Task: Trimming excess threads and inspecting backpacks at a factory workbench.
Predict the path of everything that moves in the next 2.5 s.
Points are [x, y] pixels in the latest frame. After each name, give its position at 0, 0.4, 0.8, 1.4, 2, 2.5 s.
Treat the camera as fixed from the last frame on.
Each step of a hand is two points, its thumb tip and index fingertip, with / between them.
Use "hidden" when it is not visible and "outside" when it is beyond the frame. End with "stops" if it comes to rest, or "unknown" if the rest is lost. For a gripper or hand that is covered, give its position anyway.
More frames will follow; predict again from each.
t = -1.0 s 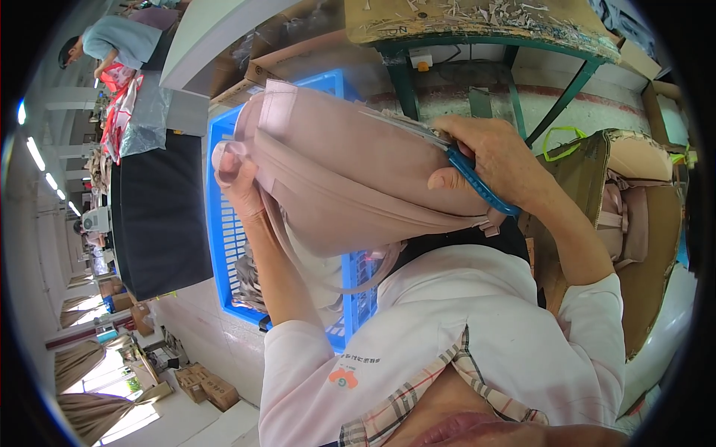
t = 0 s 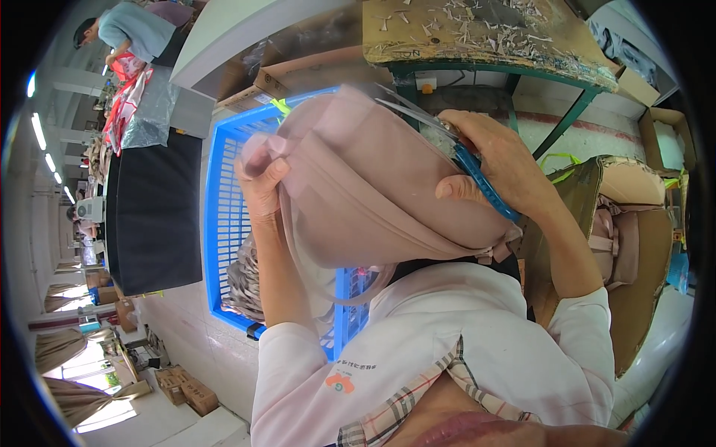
pink backpack: [380, 188] [385, 183] [387, 183] [394, 181] [442, 99] [452, 57]
blue-handled scissors: [459, 148] [454, 141] [459, 141] [481, 128] [534, 114] [541, 74]
left hand: [285, 164]/[269, 136] [300, 161]/[281, 132] [301, 160]/[283, 133] [328, 151]/[320, 122] [378, 33]/[378, 17] outside
right hand: [440, 200]/[451, 121] [431, 185]/[447, 118] [439, 178]/[462, 131] [463, 171]/[478, 114] [508, 127]/[507, 104] [511, 68]/[514, 67]

